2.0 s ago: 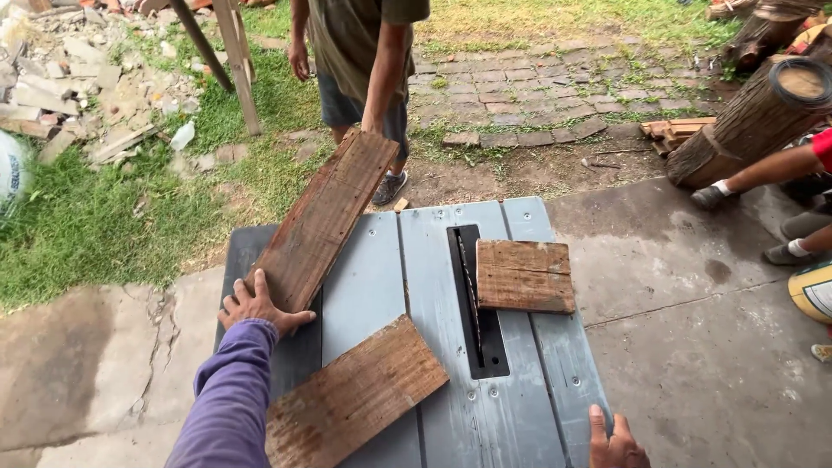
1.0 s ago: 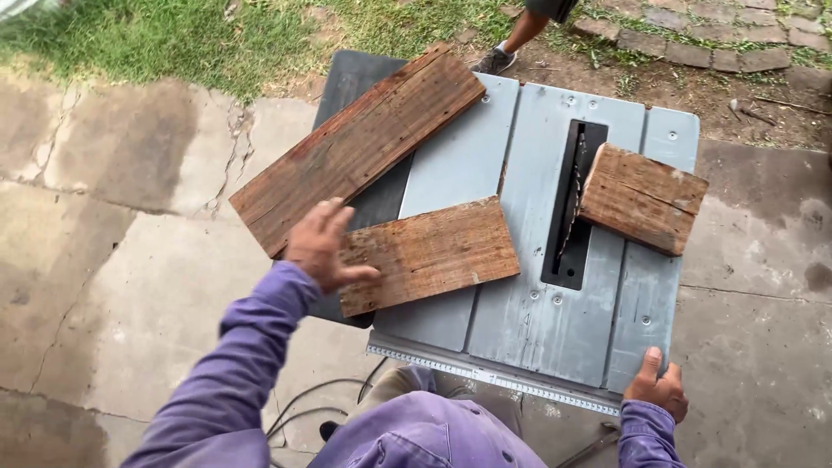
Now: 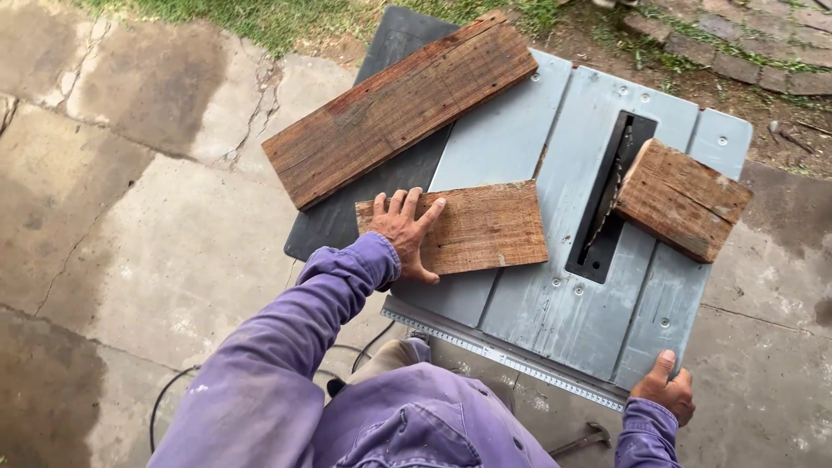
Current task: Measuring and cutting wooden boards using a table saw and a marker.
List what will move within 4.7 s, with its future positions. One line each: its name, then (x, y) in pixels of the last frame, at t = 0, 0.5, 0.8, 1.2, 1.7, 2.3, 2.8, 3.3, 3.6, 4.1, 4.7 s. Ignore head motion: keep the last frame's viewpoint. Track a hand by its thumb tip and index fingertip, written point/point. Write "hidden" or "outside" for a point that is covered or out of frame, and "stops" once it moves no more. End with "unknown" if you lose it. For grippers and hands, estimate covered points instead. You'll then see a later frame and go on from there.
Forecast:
long wooden board: (399, 112) (399, 110) (391, 108) (396, 117) (489, 178) (577, 219) (626, 357) (601, 360) (579, 304) (587, 318) (610, 296)
medium-length wooden board: (452, 230) (429, 219) (429, 219) (429, 219) (429, 219) (429, 219) (451, 260) (379, 209) (371, 176) (507, 272) (490, 294)
left hand: (436, 285)/(443, 201) (296, 153)/(267, 173) (270, 142)/(266, 153) (185, 149)/(269, 181) (452, 278)/(465, 268) (492, 374)/(496, 320) (433, 303)/(434, 210) (351, 261)/(331, 179) (329, 229)/(303, 156) (431, 317)/(450, 241) (416, 310)/(394, 270)
right hand: (672, 353)/(663, 381) (673, 352)/(661, 379) (674, 353)/(664, 376) (672, 349)/(667, 373) (625, 318)/(623, 316) (600, 247)/(601, 231) (643, 397)/(674, 404) (602, 374)/(610, 357) (582, 324)/(561, 301) (597, 324)/(617, 307) (605, 326)/(622, 323)

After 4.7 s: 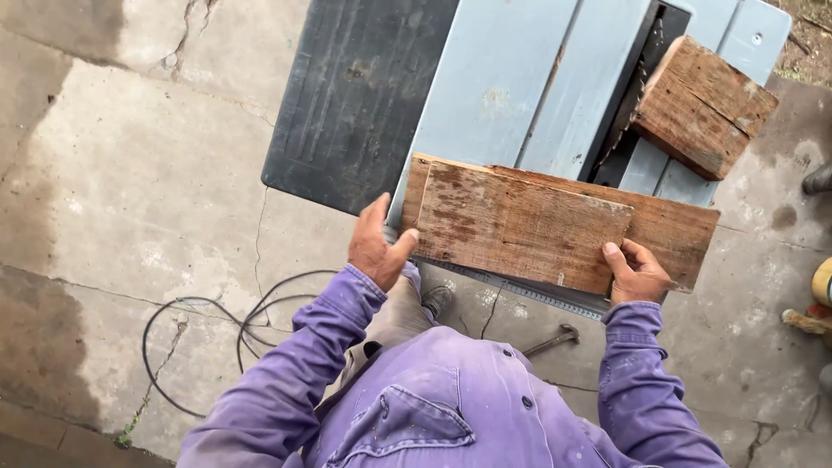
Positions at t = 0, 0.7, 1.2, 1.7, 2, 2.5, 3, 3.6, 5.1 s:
long wooden board: (624, 218) (630, 223) (614, 219) (617, 214) (638, 224) (642, 231) (638, 229) (644, 227) (645, 229)
medium-length wooden board: (523, 227) (470, 208) (442, 212) (447, 205) (501, 192) (582, 240) (572, 251) (581, 252) (484, 214)
left hand: (420, 240)/(394, 197) (439, 252)/(404, 198) (375, 183)/(408, 182) (389, 182)/(413, 181) (427, 194)/(414, 177) (413, 194)/(403, 174) (414, 190)/(405, 171) (420, 190)/(412, 171) (430, 207)/(417, 201)
right hand: (607, 246)/(623, 242) (608, 236)/(621, 232) (614, 235)/(623, 232) (615, 235)/(625, 231) (610, 235)/(620, 231) (599, 235)/(604, 228) (594, 231)/(599, 224) (598, 234)/(605, 220) (615, 243)/(623, 230)

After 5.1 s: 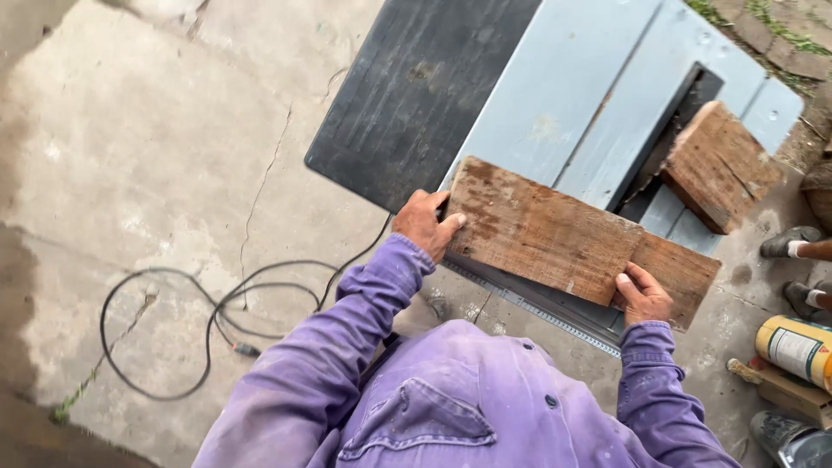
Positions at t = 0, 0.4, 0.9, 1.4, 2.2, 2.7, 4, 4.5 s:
long wooden board: (657, 266) (659, 283) stops
medium-length wooden board: (542, 231) (527, 229) (531, 226) (548, 236) (547, 240) (550, 239) stops
yellow marker: hidden hidden hidden hidden (698, 280) (672, 250) (633, 312) (690, 275)
left hand: (464, 216)/(449, 207) (467, 208)/(451, 155) (603, 248)/(602, 201) (606, 255)/(604, 210) (609, 261)/(604, 215) stops
right hand: (620, 276)/(628, 264) (617, 321)/(619, 317) (600, 467)/outside outside (680, 265)/(674, 262) (659, 238)/(650, 236) (618, 300)/(610, 304) (683, 261)/(673, 255)

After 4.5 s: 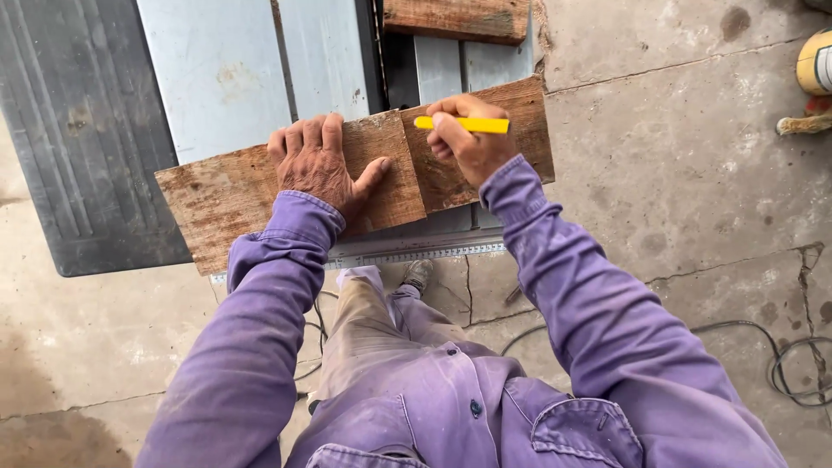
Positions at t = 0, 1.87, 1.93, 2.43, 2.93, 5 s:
long wooden board: (439, 179) (439, 179) (439, 179) (439, 179) (439, 179) (385, 168)
medium-length wooden board: (293, 191) (283, 193) (283, 190) (261, 191) (81, 86) (132, 49)
short cracked wooden block: (456, 16) (456, 16) (456, 16) (456, 16) (456, 16) outside
left hand: (385, 165)/(339, 121) (337, 261)/(330, 140) (334, 255)/(331, 139) (311, 248)/(309, 134) (170, 145)/(107, 17) (280, 172)/(235, 125)

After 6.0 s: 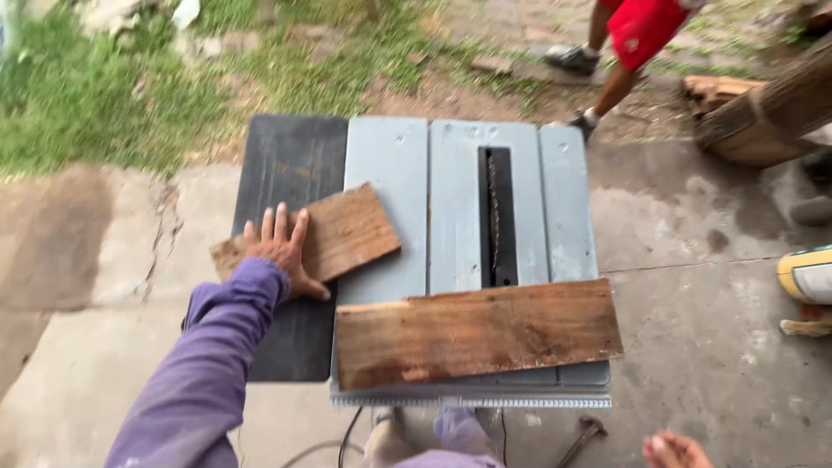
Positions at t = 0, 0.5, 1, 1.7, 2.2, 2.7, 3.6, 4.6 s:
long wooden board: (477, 331) (477, 331) (469, 330) (470, 336) (477, 325) (499, 326) (513, 345) (489, 325)
medium-length wooden board: (307, 242) (306, 178) stops
left hand: (330, 301)/(303, 210) (310, 224)/(316, 159) (361, 322)/(332, 271) (378, 336)/(333, 299) (378, 336)/(337, 294) (437, 399)/(433, 311) (417, 376)/(427, 309) (418, 392)/(419, 308)

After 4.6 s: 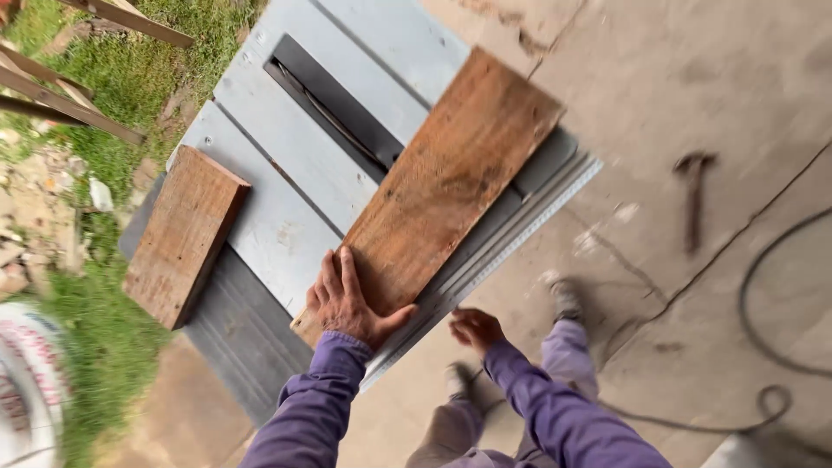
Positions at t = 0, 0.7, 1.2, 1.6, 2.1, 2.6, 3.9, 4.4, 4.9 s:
long wooden board: (429, 195) (410, 219) (396, 239) (390, 228) (383, 224) (384, 220) (378, 212) (373, 207) (367, 201)
left hand: (415, 312)/(344, 248) (419, 308)/(348, 244) (404, 311)/(349, 229) (391, 302)/(344, 221) (390, 292)/(343, 215) (390, 289)/(344, 210) (385, 282)/(337, 205) (381, 276)/(333, 199) (375, 269)/(327, 193)
right hand: (452, 322)/(452, 312) (531, 134)/(543, 68) (533, 196)/(511, 124) (524, 177)/(501, 103) (510, 179)/(462, 102) (513, 172)/(428, 115) (504, 163)/(412, 109) (497, 155)/(408, 103) (489, 148)/(402, 99)

